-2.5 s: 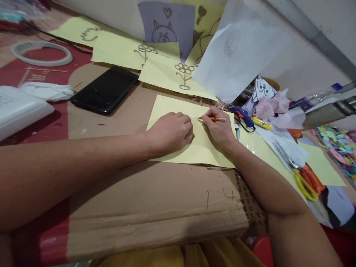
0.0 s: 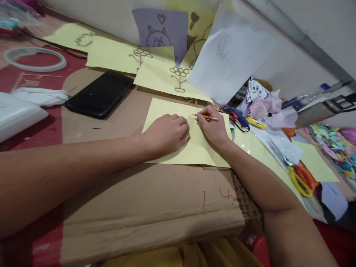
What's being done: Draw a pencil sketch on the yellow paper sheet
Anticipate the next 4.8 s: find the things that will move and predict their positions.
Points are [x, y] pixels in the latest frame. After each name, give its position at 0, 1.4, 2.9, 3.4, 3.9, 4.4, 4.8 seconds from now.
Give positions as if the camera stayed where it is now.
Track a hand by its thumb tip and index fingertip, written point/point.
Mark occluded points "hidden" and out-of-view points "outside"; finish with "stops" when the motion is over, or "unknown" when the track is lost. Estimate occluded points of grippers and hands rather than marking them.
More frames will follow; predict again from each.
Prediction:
orange pencil: [207, 117] [249, 102] [205, 109] [200, 112] stops
right hand: [198, 114]/[201, 119] [250, 97]/[241, 102] [199, 112]/[199, 112] [193, 116]/[194, 115] [192, 114]/[197, 114] stops

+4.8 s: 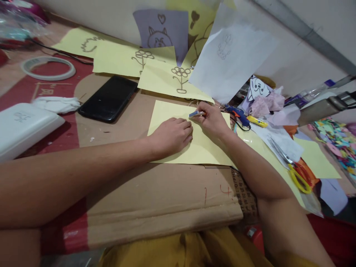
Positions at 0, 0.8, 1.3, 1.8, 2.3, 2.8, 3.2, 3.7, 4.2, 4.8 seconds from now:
left hand: [192, 136]/[191, 132] [192, 136]/[191, 133] [192, 136]/[191, 133] [193, 135]/[195, 132] [195, 141]/[196, 135] [198, 154]/[201, 135] stops
right hand: [194, 116]/[199, 116] [197, 115]/[202, 116] [197, 117]/[200, 118] [199, 117]/[195, 116] [204, 116]/[195, 114] [205, 117]/[196, 115] [205, 116]/[194, 113] [200, 118]/[191, 118] [199, 119]/[192, 120] [202, 115]/[192, 113]

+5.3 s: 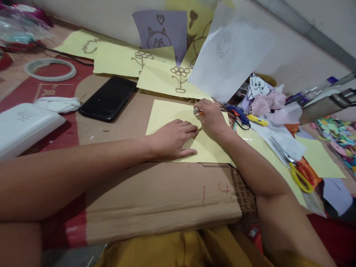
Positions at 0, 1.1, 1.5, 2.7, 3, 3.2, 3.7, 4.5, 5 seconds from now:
orange pencil: [200, 113] [198, 114] [196, 115] [199, 112] [198, 114] [213, 107] [205, 114] [261, 105] [240, 120]
eraser in blue sleeve: [196, 111] [194, 112] [193, 114] [195, 111] [193, 114] [209, 103] [201, 113] [265, 96] [233, 111]
left hand: [197, 152]/[199, 134] [197, 152]/[199, 134] [197, 152]/[199, 133] [196, 149]/[197, 137] [195, 148]/[193, 142] [195, 147]/[192, 142] [194, 147]/[191, 144] [186, 130]/[186, 122] [188, 137]/[183, 113]
right hand: [202, 114]/[193, 111] [199, 114]/[190, 112] [198, 115]/[189, 115] [201, 113]/[193, 112] [201, 115]/[192, 113] [209, 110]/[200, 106] [204, 115]/[200, 113] [249, 102]/[249, 97] [233, 116]/[234, 110]

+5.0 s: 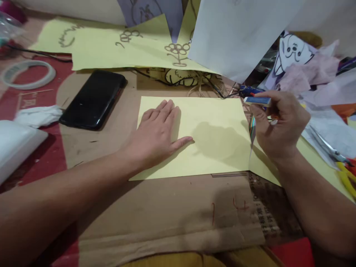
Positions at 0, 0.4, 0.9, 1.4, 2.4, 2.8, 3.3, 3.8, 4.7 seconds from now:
orange pencil: [267, 111] [287, 104] [275, 101] [266, 101] [242, 99] [243, 103] [241, 102] [238, 101] [250, 83]
eraser in blue sleeve: [257, 101] [278, 91] [269, 108] [257, 114] stops
left hand: [191, 138]/[183, 107] [193, 144]/[199, 123] [194, 147]/[194, 141] [221, 179]/[224, 149] [195, 118]/[188, 97] [193, 113]/[186, 95] [197, 126]/[194, 106] [195, 124]/[187, 104] [206, 141]/[202, 117]
right hand: [256, 106]/[256, 96] [268, 97]/[265, 89] [264, 107]/[259, 101] unknown

